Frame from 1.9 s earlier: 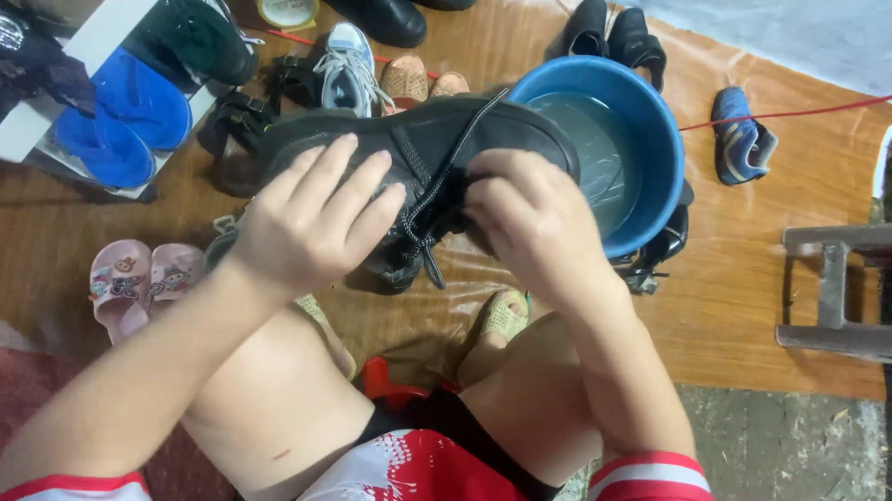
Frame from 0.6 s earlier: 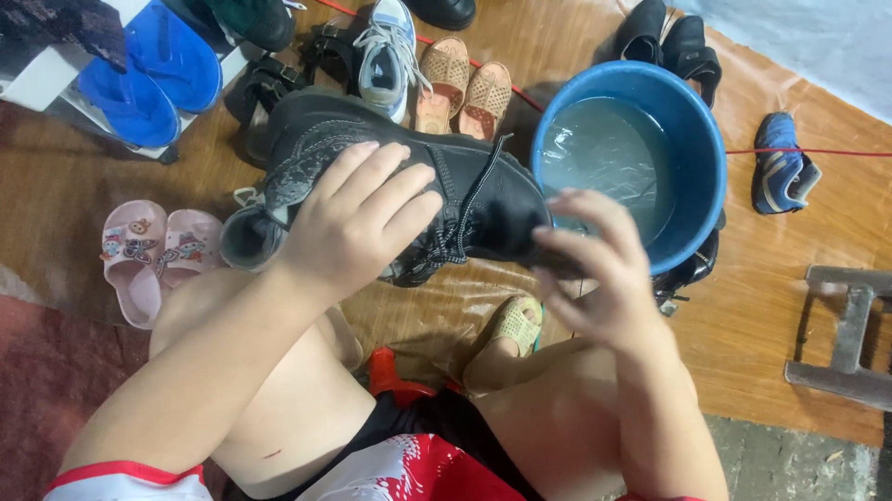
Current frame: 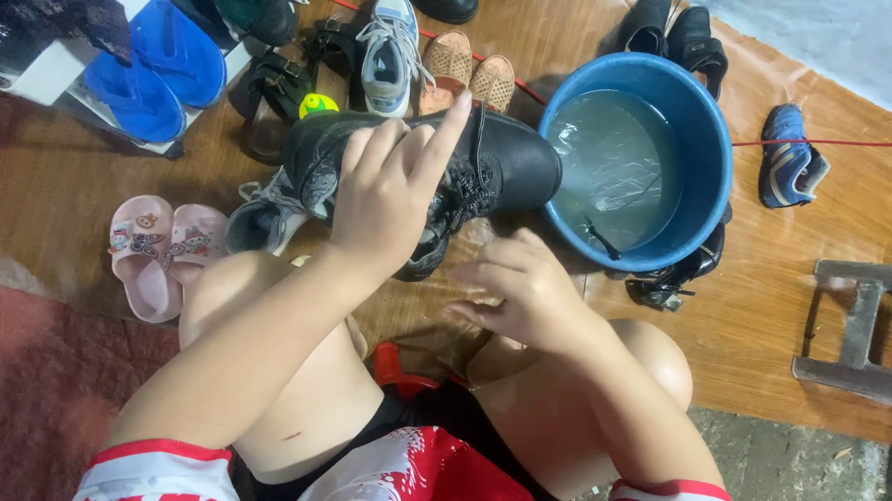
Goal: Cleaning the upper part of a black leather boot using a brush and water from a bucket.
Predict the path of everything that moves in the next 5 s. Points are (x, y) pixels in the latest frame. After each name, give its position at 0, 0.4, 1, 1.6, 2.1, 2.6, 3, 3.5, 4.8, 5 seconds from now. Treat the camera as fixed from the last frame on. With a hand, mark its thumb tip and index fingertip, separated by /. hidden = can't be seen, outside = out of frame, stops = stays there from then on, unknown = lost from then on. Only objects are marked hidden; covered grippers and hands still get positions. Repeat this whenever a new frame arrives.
black leather boot: (432, 170) (442, 171) (425, 147) (380, 130) (420, 168) (431, 199) (428, 198) (443, 200) stops
black speckled shoelace: (468, 188) (479, 196) (462, 207) (441, 253) (461, 194) (480, 256) (518, 216) (469, 226) stops
left hand: (421, 137)/(462, 101) (427, 138)/(476, 100) (402, 127)/(436, 57) (348, 102)/(357, 22) (429, 134)/(459, 100) (456, 174)/(523, 169) (447, 173)/(520, 174) (448, 169)/(474, 124) (427, 180)/(465, 119) (432, 179)/(471, 123)
right hand: (448, 305)/(450, 275) (469, 231)/(485, 229) (451, 309)/(493, 315) (462, 406)/(450, 354) (469, 281)/(488, 256) (533, 215)/(532, 208) (625, 170)/(622, 162) (481, 257)/(495, 256) (476, 261)/(476, 249) (470, 253)/(469, 248)

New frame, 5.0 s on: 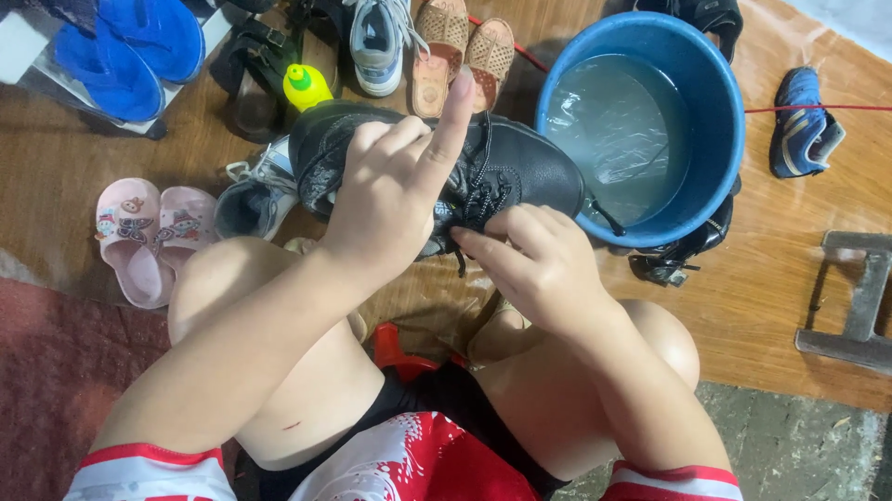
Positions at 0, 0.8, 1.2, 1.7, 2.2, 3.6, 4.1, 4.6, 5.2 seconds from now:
black leather boot: (443, 175) (438, 179) (440, 181) (441, 181) (447, 184) (450, 175) (454, 176) (422, 138) (397, 119)
black speckled shoelace: (471, 202) (474, 206) (496, 197) (497, 206) (498, 195) (488, 186) (480, 193) (466, 200) (449, 128)
left hand: (424, 156)/(465, 91) (432, 155)/(472, 103) (422, 156)/(464, 103) (422, 168)/(471, 117) (416, 167)/(462, 117) (436, 154)/(435, 94) (442, 130)/(439, 54) (369, 101)/(349, 4) (333, 84)/outside
right hand: (466, 235)/(465, 230) (454, 296)/(459, 257) (618, 205)/(605, 205) (538, 264)/(550, 239) (527, 229)/(543, 224) (485, 233)/(503, 211) (449, 294)/(480, 272) (475, 376)/(496, 342) (462, 409)/(455, 346)

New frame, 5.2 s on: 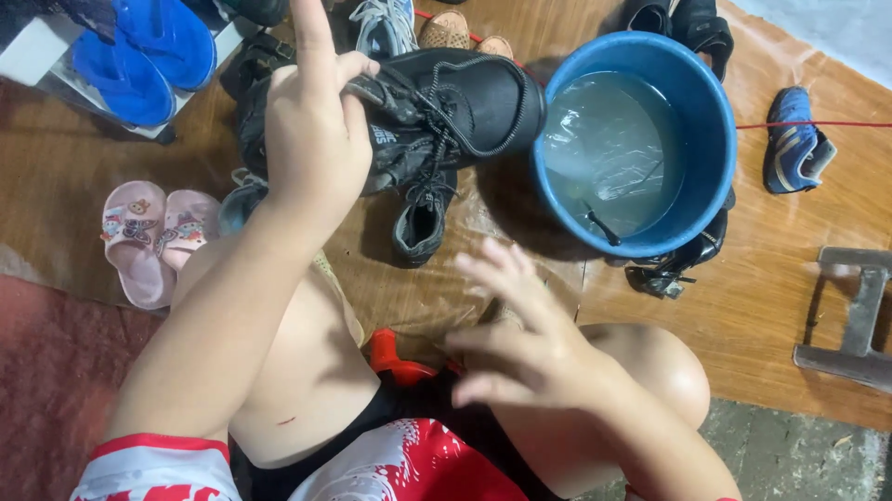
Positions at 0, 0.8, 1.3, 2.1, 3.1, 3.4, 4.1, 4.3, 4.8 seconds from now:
black leather boot: (397, 122) (431, 181) (434, 186) (436, 183) (430, 177) (428, 188) (399, 131) (393, 128) (438, 187)
black speckled shoelace: (446, 132) (482, 212) (544, 217) (557, 201) (469, 213) (470, 225) (439, 278) (454, 143) (493, 219)
left hand: (337, 90)/outside (432, 157)/(429, 89) (433, 160)/(445, 107) (432, 161)/(433, 95) (404, 138)/(396, 55) (404, 144)/(396, 58) (351, 91)/(329, 7) (334, 96)/(299, 6) (415, 147)/(403, 68)
right hand: (454, 402)/(447, 340) (516, 225)/(507, 227) (679, 188)/(659, 202) (698, 181)/(710, 155) (453, 284)/(472, 267) (460, 314)/(487, 293) outside/(431, 463) (435, 385)/(441, 352) (494, 223)/(506, 223)

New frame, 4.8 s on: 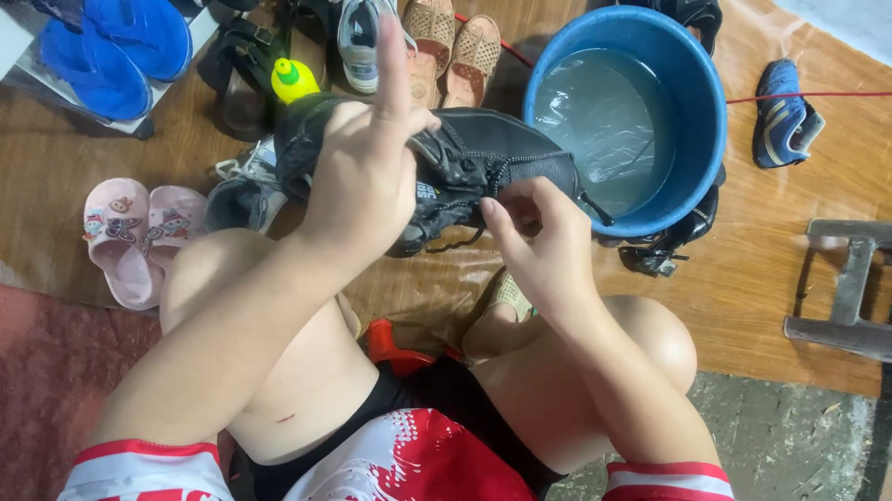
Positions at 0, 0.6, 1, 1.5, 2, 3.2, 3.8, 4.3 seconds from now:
black leather boot: (432, 170) (422, 172) (403, 154) (375, 145) (315, 97) (222, 149) (278, 143) (442, 190)
black speckled shoelace: (488, 202) (501, 189) (588, 179) (706, 227) (806, 268) (360, 93) hidden hidden
left hand: (406, 130)/(391, 44) (405, 136)/(409, 54) (383, 119)/(390, 36) (360, 109)/(359, 21) (251, 67)/(274, 3) (190, 126)/(222, 64) (252, 115)/(227, 0) (419, 145)/(435, 38)
right hand: (489, 205)/(501, 205) (538, 194)/(540, 210) (726, 209)/(708, 212) unknown

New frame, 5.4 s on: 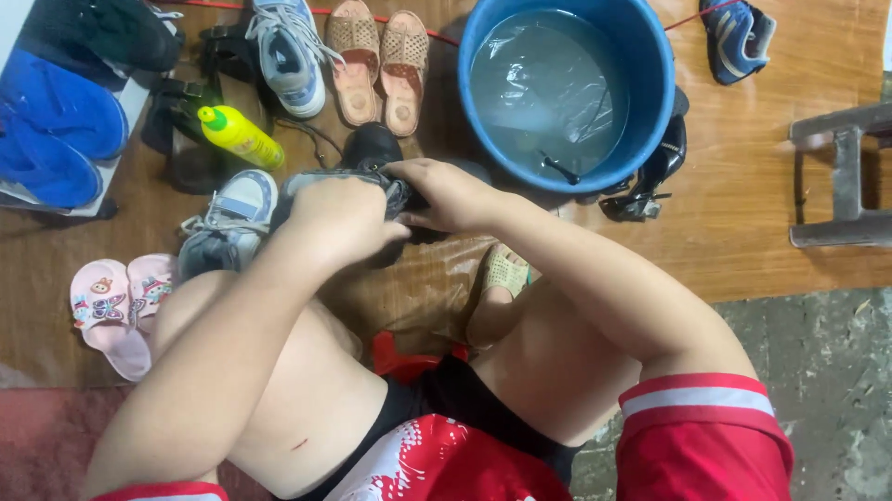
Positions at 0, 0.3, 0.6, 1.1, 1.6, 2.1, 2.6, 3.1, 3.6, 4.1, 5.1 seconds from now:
black leather boot: (379, 206) (366, 228) (327, 212) (352, 222) (397, 191) (399, 178) (395, 163) (395, 161) (375, 157) (342, 144) (310, 134)
black toothbrush-style brush: (559, 168) (559, 168) (559, 168) (566, 175) (556, 168) (590, 114) (625, 106) (648, 53) (550, 126) (472, 233) (446, 269)
left hand: (416, 214)/(371, 207) (387, 194)/(356, 207) (326, 222)/(301, 241) (334, 237)/(308, 269) (357, 239)/(350, 258) (345, 230)/(345, 242) (340, 214)/(331, 247) (339, 208)/(319, 256) (299, 203)/(283, 261) (261, 196)/(248, 261) (244, 176)/(250, 236)
right hand: (399, 224)/(385, 167) (461, 152)/(441, 85) (598, 115)/(620, 87) (578, 190)/(578, 172) (583, 172)/(587, 182) (617, 123)/(630, 148) (629, 124)/(638, 137) (674, 92)/(675, 111) (611, 174)/(612, 200) (525, 262)/(548, 263) (500, 279)/(515, 273)

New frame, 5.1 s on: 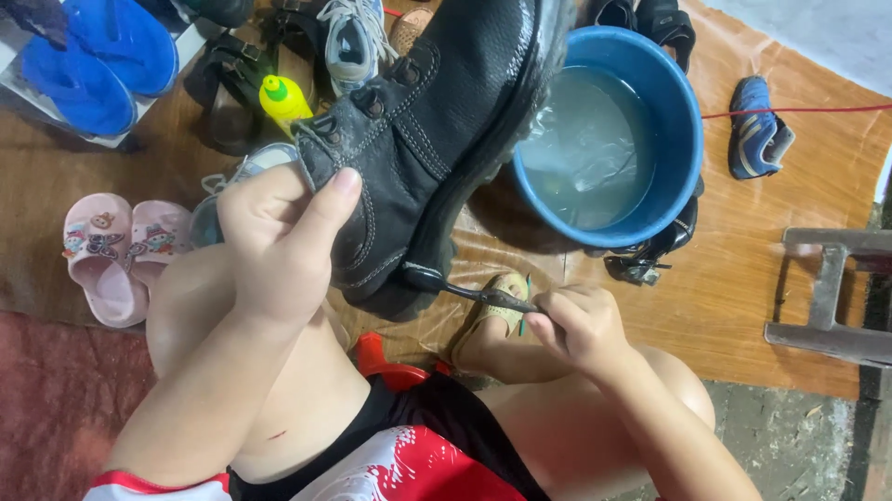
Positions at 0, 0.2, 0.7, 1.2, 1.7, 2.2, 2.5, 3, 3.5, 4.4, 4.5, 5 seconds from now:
black leather boot: (418, 146) (405, 142) (383, 140) (402, 142) (366, 134) (363, 137) (366, 147) (392, 142) (469, 195) (430, 206) (428, 210) (438, 232)
black toothbrush-style brush: (477, 294) (459, 312) (504, 277) (476, 283) (448, 309) (449, 307) (459, 301) (508, 270) (601, 226) (617, 234) (624, 227) (642, 184)
left hand: (348, 170)/(332, 227) (336, 162)/(346, 195) (331, 150)/(339, 185) (345, 159)/(327, 215) (317, 136)/(321, 170) (318, 131)/(322, 163) (318, 133)/(323, 162) (320, 176)/(300, 228) (343, 263)/(294, 291) (284, 280)/(256, 297) (284, 282)/(259, 299) (296, 290)/(250, 318)
right hand: (533, 317)/(542, 313) (515, 329)/(534, 326) (554, 311)/(556, 306) (532, 308)/(536, 311) (513, 332)/(528, 317) (501, 324)/(526, 321) (493, 309)/(525, 317) (562, 305)/(564, 306) (647, 277)/(629, 284) (658, 287)/(642, 283) (662, 282)/(643, 284) (671, 246)/(649, 288)

